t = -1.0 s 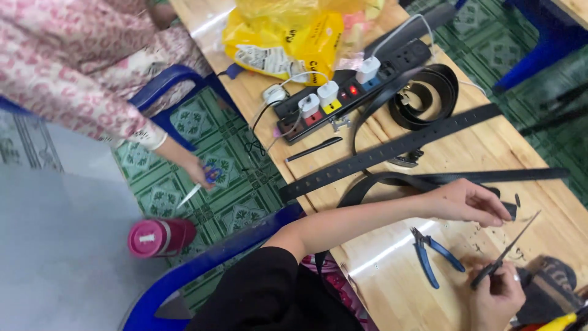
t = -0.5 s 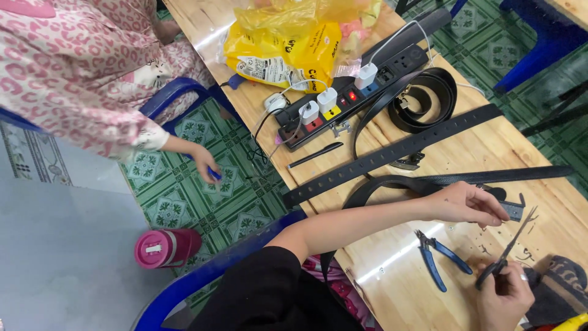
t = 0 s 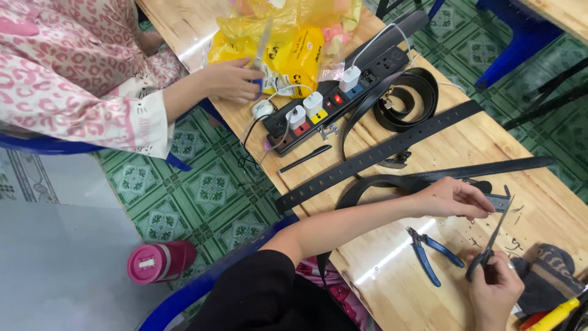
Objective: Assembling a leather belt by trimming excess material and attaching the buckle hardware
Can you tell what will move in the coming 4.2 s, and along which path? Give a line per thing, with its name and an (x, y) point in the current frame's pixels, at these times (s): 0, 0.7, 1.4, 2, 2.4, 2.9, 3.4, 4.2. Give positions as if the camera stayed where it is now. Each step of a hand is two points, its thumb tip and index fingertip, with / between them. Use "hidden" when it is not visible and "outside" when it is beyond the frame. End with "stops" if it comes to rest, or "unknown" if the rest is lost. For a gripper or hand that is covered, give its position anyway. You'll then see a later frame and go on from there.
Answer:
long black leather belt strap: (390, 181) (396, 180) (396, 181) (395, 180) (393, 181) (394, 181) (397, 180) (415, 185)
right hand: (479, 259)/(476, 269) (476, 257)/(476, 271) (477, 255)/(479, 270) (477, 256)/(480, 270) (476, 256)/(476, 269) (476, 256)/(478, 270) (471, 253)/(479, 268) (467, 253)/(491, 268)

